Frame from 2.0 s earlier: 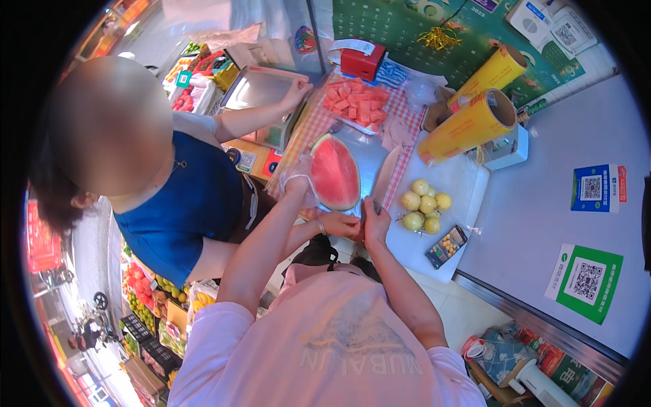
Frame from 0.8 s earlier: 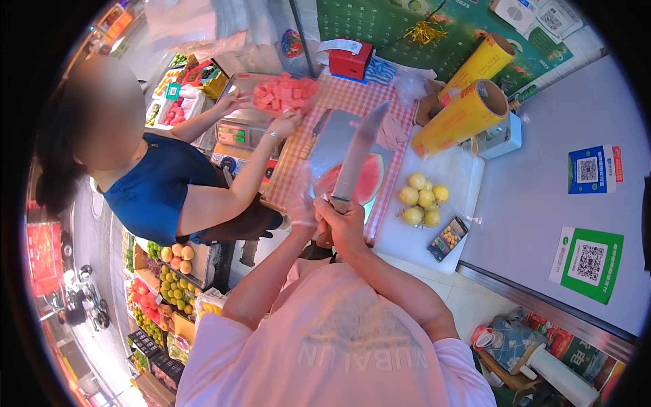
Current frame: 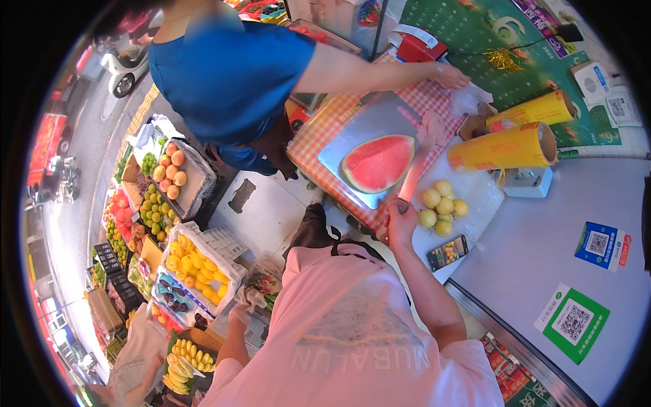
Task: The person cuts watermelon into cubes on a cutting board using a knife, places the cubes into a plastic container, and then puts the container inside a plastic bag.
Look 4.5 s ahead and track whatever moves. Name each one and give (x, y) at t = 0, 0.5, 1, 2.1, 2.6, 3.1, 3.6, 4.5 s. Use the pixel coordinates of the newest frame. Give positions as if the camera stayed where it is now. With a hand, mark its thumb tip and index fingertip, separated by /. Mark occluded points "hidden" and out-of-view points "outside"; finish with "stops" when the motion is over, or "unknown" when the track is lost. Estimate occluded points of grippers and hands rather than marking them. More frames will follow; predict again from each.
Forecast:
large kitchen knife with wooden handle: (409, 187) (398, 186) (390, 182) (386, 165) (357, 177) (371, 171) (381, 172) (370, 180)
watermelon wedge: (377, 164) (377, 164) (375, 163) (358, 161) (365, 158) (364, 158) (361, 155) (356, 151)
left hand: (240, 300)/(243, 299) (269, 235)/(262, 229) (351, 180)/(344, 147) (341, 176)/(334, 156) (354, 174)/(341, 160) (353, 172)/(336, 157) (351, 170)/(332, 153) (345, 164)/(328, 147)
right hand: (391, 199)/(391, 202) (396, 212)/(400, 213) (389, 209)/(399, 212) (380, 186)/(384, 193) (356, 194)/(362, 200) (370, 190)/(373, 198) (378, 197)/(381, 206) (368, 195)/(371, 201)

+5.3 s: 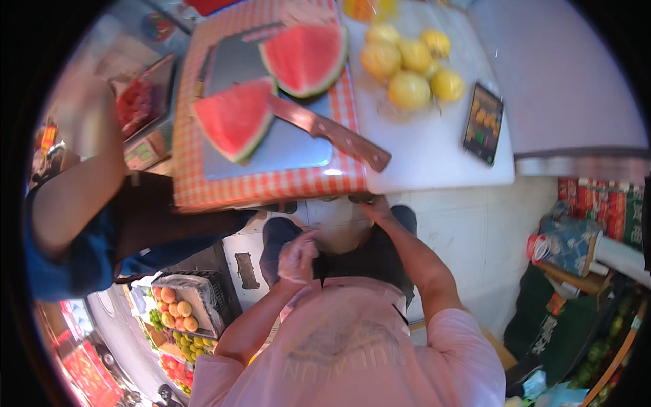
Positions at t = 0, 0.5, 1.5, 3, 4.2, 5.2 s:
large kitchen knife with wooden handle: (320, 126) (320, 126) (320, 126) (320, 126) (286, 142) (227, 111)
clear plastic container: hidden hidden (341, 201) (216, 25) stops
left hand: (311, 242)/(314, 231) (300, 194)/(301, 185) (305, 177)/(304, 170) (181, 47)/(189, 55) (245, 157)/(215, 141) (249, 158)/(234, 154)
right hand: (352, 206)/(358, 198) (328, 192)/(328, 188) (353, 157)/(353, 153) (289, 0)/(297, 6) (308, 170)/(305, 160) (248, 140)/(265, 137)

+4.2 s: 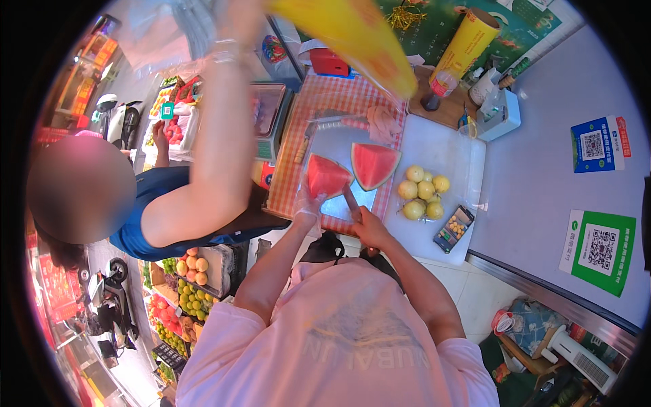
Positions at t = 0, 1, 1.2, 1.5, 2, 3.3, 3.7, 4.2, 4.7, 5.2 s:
large kitchen knife with wooden handle: (352, 205) (329, 176) (330, 189) (340, 218) (341, 194) (383, 215) (362, 203) (339, 176) (332, 193) (338, 213)
left hand: (322, 194)/(306, 175) (325, 198)/(316, 189) (326, 196)/(317, 189) (324, 196)/(311, 188) (328, 195)/(310, 188) (333, 200)/(317, 196) (309, 172)/(307, 160) (324, 194)/(315, 183) (328, 193)/(315, 179) (324, 194)/(311, 176)
right hand: (357, 225)/(357, 217) (336, 200)/(343, 200) (332, 203)/(339, 201) (353, 236)/(358, 231) (345, 208)/(351, 210) (388, 226)/(386, 233) (365, 214)/(368, 224) (341, 196)/(348, 200) (332, 205)/(338, 207) (348, 231)/(354, 231)

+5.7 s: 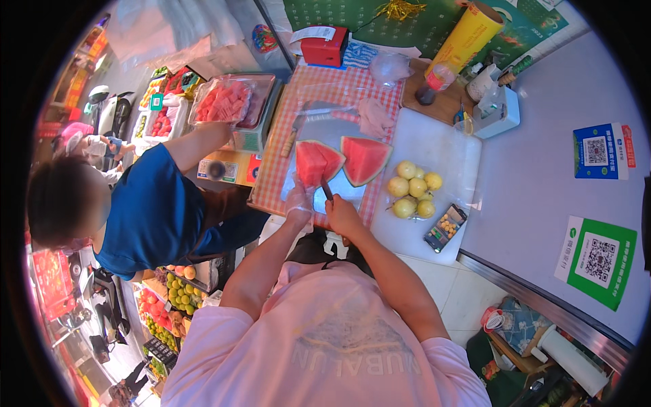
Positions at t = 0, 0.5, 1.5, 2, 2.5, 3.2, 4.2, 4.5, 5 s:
large kitchen knife with wooden handle: (327, 190) (355, 191) (326, 197) (323, 160) (316, 138) (301, 132) (308, 137) (305, 130) (318, 134)
watermelon wedge: (317, 163) (314, 165) (314, 167) (317, 128) (309, 96) (297, 95) (293, 108) stops
left hand: (311, 189)/(294, 172) (309, 187)/(291, 173) (303, 188)/(299, 174) (290, 137)/(293, 132) (292, 103)/(289, 99) (288, 104)/(281, 110) (284, 112)/(278, 122) (287, 114)/(280, 120) (281, 108)/(276, 118)
right hand: (328, 200)/(333, 203) (357, 210)/(360, 215) (331, 211)/(331, 218) (323, 168)/(321, 177) (318, 136)/(310, 145) (303, 134)/(293, 143) (307, 146)/(312, 154) (303, 141)/(305, 151) (316, 146)/(324, 141)

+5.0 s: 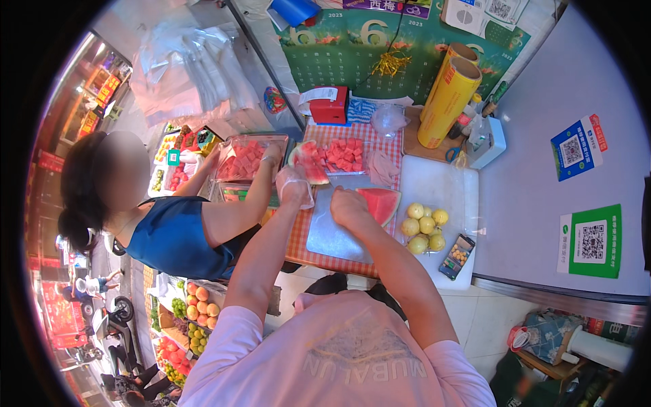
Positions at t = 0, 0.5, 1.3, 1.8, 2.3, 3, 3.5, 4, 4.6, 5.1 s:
large kitchen knife with wooden handle: (336, 187) (357, 182) (360, 237) (359, 245) (389, 245) (359, 229) (336, 227) (355, 258) (358, 258) (365, 262)
watermelon wedge: (308, 163) (313, 165) (326, 358) hidden hidden hidden hidden hidden hidden hidden
watermelon wedge: (380, 205) (380, 205) (380, 205) (380, 205) (380, 205) (334, 223) stops
left hand: (299, 166)/(296, 175) (301, 175)/(303, 181) (334, 367)/(336, 366) (316, 389)/(318, 387) (337, 222)/(338, 215) (326, 238)/(316, 224) (335, 247)/(323, 240) (334, 248)/(318, 237) (334, 242)/(308, 235) (334, 240)/(307, 233)
right hand: (335, 198)/(341, 192) (354, 187)/(353, 195) (364, 244)/(364, 248) (366, 255)/(368, 256) (384, 251)/(383, 254) (366, 250)/(366, 239) (344, 249)/(351, 248) (369, 279)/(378, 278) (370, 272)/(374, 271) (376, 274)/(379, 276)

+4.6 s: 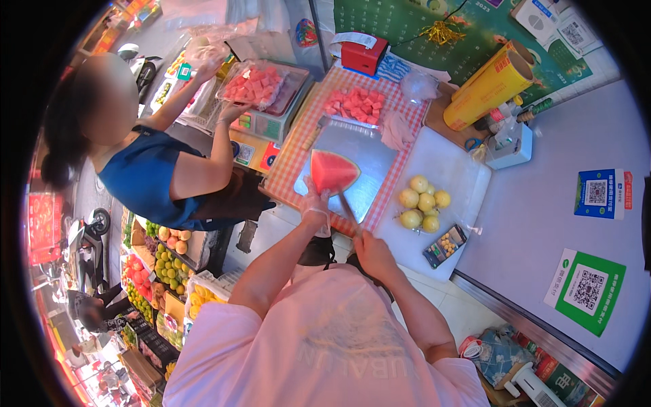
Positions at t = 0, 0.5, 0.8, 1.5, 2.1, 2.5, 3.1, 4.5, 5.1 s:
large kitchen knife with wooden handle: (348, 213) (354, 219) (362, 187) (366, 189) (350, 170) (335, 189) (349, 174) (343, 200) (351, 205)
left hand: (328, 190)/(303, 175) (328, 188)/(303, 173) (331, 186)/(310, 170) (330, 186)/(315, 176) (331, 189)/(315, 180) (330, 191)/(315, 180) (329, 191)/(310, 177) (329, 187)/(308, 174) (341, 187)/(313, 172)
right hand: (356, 231)/(360, 232) (361, 236)/(362, 239) (363, 204)/(366, 210) (372, 211)/(369, 216) (350, 191)/(354, 196) (335, 198)/(341, 201) (352, 191)/(357, 195) (346, 213)/(344, 221) (354, 214)/(352, 221)

